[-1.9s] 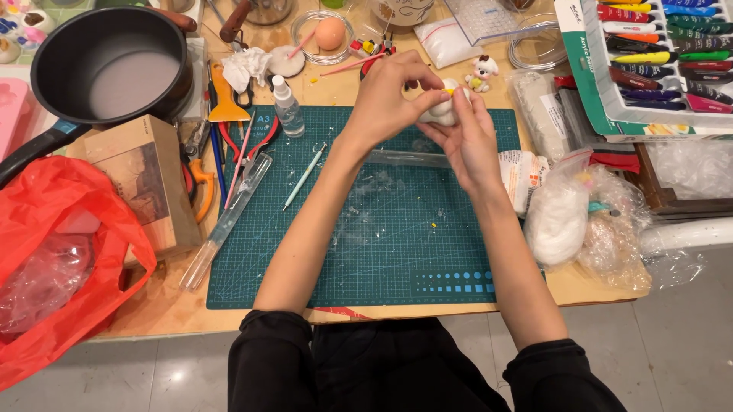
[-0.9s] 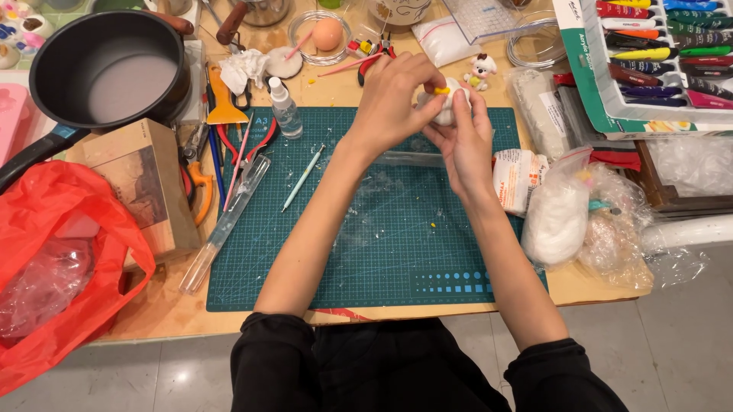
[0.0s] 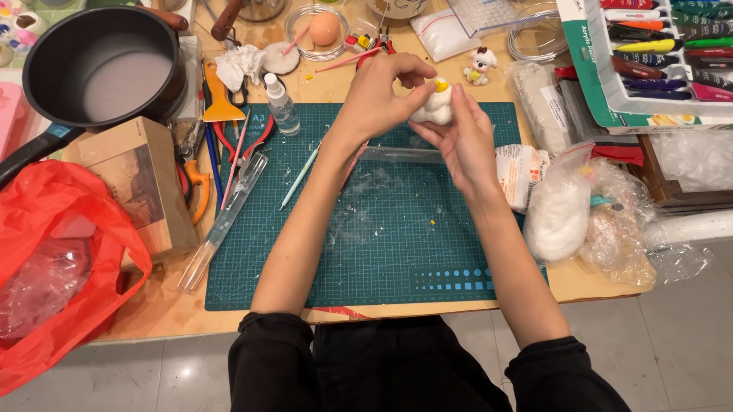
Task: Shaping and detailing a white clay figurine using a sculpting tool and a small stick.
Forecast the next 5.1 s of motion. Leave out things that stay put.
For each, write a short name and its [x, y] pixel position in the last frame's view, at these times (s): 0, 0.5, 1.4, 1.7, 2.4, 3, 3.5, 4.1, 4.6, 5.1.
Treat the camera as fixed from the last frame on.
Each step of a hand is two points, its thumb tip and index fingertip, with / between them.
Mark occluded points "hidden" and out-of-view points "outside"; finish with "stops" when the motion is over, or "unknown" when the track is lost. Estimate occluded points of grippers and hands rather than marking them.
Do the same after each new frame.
white clay figurine with yellow tip: [435, 103] [432, 107] [426, 116] [428, 113] [457, 94] [431, 109] stops
left hand: [431, 88]/[430, 71] [430, 94]/[428, 82] [426, 97]/[425, 92] [427, 88]/[425, 88] [440, 79]/[432, 80] [430, 80]/[432, 75] [423, 75]/[425, 76] [433, 86]/[418, 88] stops
right hand: [462, 87]/[436, 85] [456, 89]/[437, 83] [444, 94]/[432, 89] [444, 96]/[439, 84] [460, 94]/[471, 71] [459, 91]/[425, 92] [454, 94]/[428, 90] [451, 98]/[435, 89] [449, 97]/[436, 88] [448, 100]/[441, 87]

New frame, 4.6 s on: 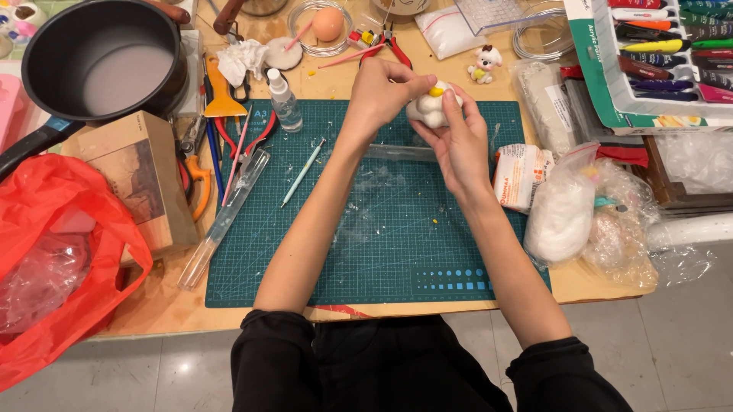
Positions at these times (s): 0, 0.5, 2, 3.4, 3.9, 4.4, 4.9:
white clay figurine with yellow tip: [433, 106] [434, 107] [435, 107] [434, 76] [435, 85] stops
left hand: [432, 79]/[425, 90] [433, 81]/[420, 87] [435, 114]/[442, 74] [427, 57]/[428, 51] [439, 66]/[435, 65] stops
right hand: [454, 94]/[440, 84] [452, 96]/[445, 83] [458, 89]/[432, 86] [466, 73]/[465, 59] [451, 78]/[449, 66] [450, 80]/[450, 69] [448, 82]/[448, 74]

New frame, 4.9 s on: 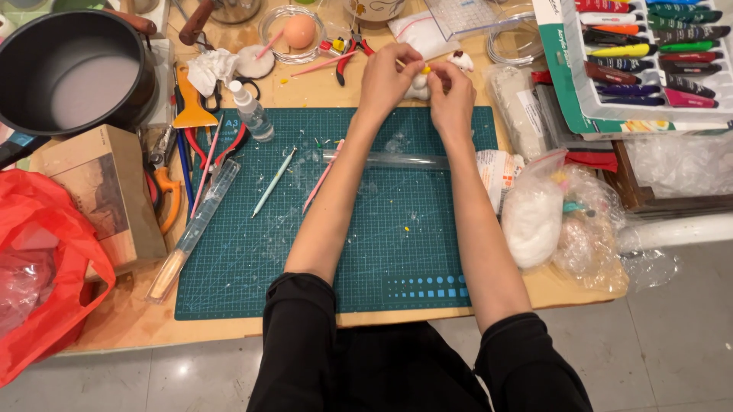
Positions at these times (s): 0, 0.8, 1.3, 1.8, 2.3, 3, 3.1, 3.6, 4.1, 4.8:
white clay figurine with yellow tip: [419, 84] [430, 62] stops
white and orange clay packet: [498, 176] [498, 166] [484, 161] [403, 178] [404, 169] [400, 180] [399, 179] [401, 175] [412, 181] [447, 179]
zip bag of white clay: [533, 214] [548, 207] [533, 191] stops
left hand: [421, 62]/[418, 59] [501, 132]/[496, 108] [508, 133]/[491, 130] [393, 154]/[386, 131] [371, 146]/[369, 136] [379, 173]/[378, 173] [378, 171]/[374, 174] [386, 168]/[394, 164] [400, 166]/[400, 155] [433, 144]/[427, 142]
right hand: [432, 74]/[432, 65] [548, 161]/[544, 143] [524, 160]/[540, 134] [401, 208]/[406, 169] [413, 199]/[411, 163] [411, 207]/[415, 176] [410, 204]/[415, 174] [411, 202]/[419, 170] [412, 203]/[411, 173] [467, 159]/[468, 136]

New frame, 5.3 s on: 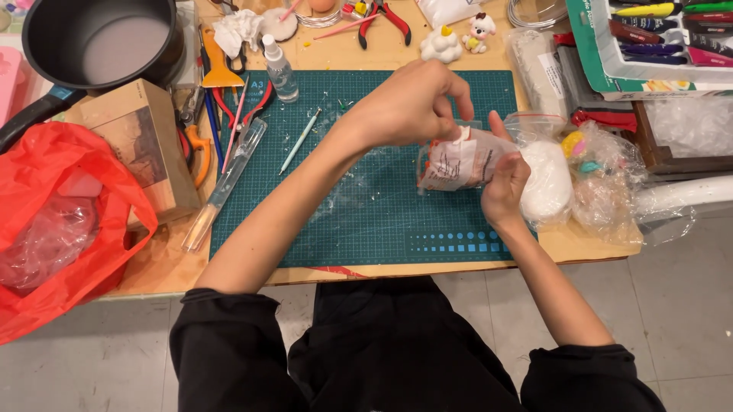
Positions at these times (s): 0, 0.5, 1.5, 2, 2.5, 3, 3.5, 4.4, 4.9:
white and orange clay packet: [463, 159] [462, 160] [453, 151] [443, 144] [448, 140] [469, 143] [457, 137] [456, 148] [487, 146]
small bit of white clay: [463, 133] hidden hidden hidden [417, 100] [425, 90] [433, 80] [438, 103] [466, 78]
left hand: [453, 133]/[458, 121] [447, 153]/[458, 150] [442, 135]/[441, 131] [427, 125]/[425, 121] [437, 126]/[417, 101] [456, 164]/[472, 118] [445, 127]/[430, 79] [440, 162]/[437, 103] [485, 129]/[461, 79]
right hand: [514, 155]/[492, 117] [509, 152]/[484, 116] [455, 141]/[446, 133] [450, 128]/[438, 127] [467, 121]/[460, 121] [496, 126]/[481, 99] [469, 131]/[486, 93] [461, 171]/[467, 129] [541, 133]/[546, 134]

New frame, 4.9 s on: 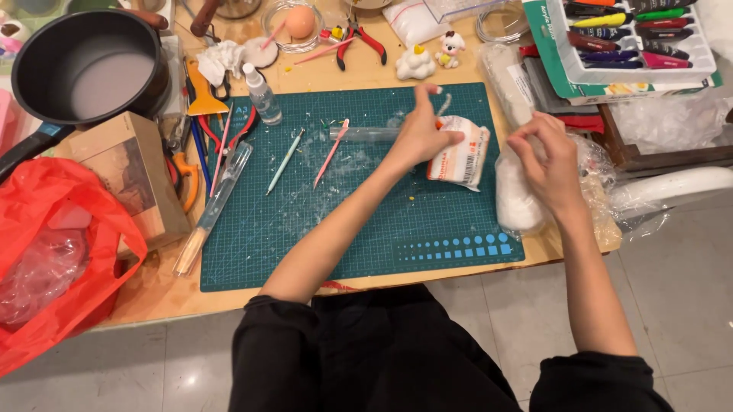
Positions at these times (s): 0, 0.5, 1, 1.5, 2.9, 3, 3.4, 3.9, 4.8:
white clay figurine with yellow tip: [416, 63] [416, 63] [418, 73] [420, 67] [365, 112] [378, 98] [386, 94] [384, 95] [367, 116]
white and orange clay packet: [459, 152] [475, 157] stops
clear acrylic rolling pin: [376, 135] [367, 100] [429, 115] stops
small bit of white clay: [439, 89] [434, 83] [358, 95] [349, 91] [349, 103] [355, 104] [372, 114] hidden hidden
left hand: [460, 136]/[434, 90] [430, 93]/[435, 84] [357, 95]/[356, 98] [345, 96]/[353, 90] [343, 101]/[348, 106] [349, 107]/[353, 105] [369, 118]/[367, 111] [375, 119]/[370, 117] [370, 117]/[370, 116]
right hand: [510, 138]/[516, 139] [464, 92]/[474, 59] [416, 88]/[430, 56] [418, 89]/[440, 49] [392, 133]/[382, 100] [420, 110]/[399, 84] [426, 102]/[403, 79] [416, 99]/[396, 87] [377, 138]/[378, 104]

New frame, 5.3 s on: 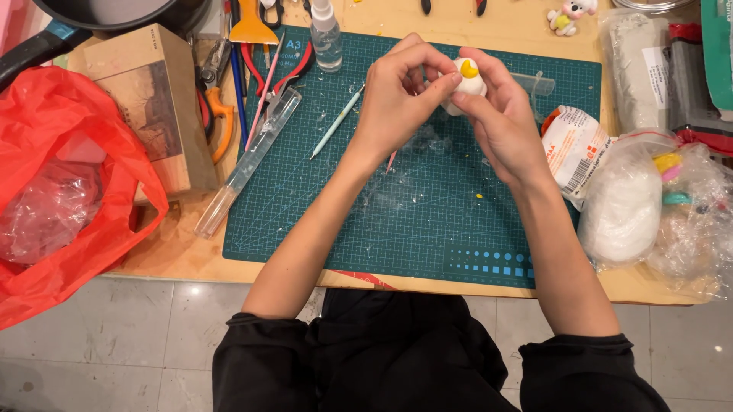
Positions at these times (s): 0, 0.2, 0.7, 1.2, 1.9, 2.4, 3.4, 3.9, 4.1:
white clay figurine with yellow tip: [465, 82] [463, 83] [462, 85] [463, 84] [461, 88] [456, 94] [461, 98] [489, 70] [492, 67]
pink sculpting tool: [392, 161] [392, 161] [392, 161] [392, 161] [392, 161] [392, 161] [392, 161] [392, 161] [420, 115]
left hand: [457, 78]/[450, 76] [458, 78]/[452, 78] [457, 80]/[451, 81] [458, 82]/[452, 81] [453, 83]/[443, 81] [446, 84]/[440, 83] [444, 85]/[455, 88] [407, 103]/[386, 101] [397, 123]/[387, 117]
right hand: [459, 96]/[462, 52] [465, 93]/[462, 50] [470, 87]/[461, 50] [471, 86]/[463, 51] [467, 90]/[459, 60] [464, 95]/[456, 63] [473, 90]/[454, 64] [519, 58]/[499, 33] [526, 58]/[502, 31]

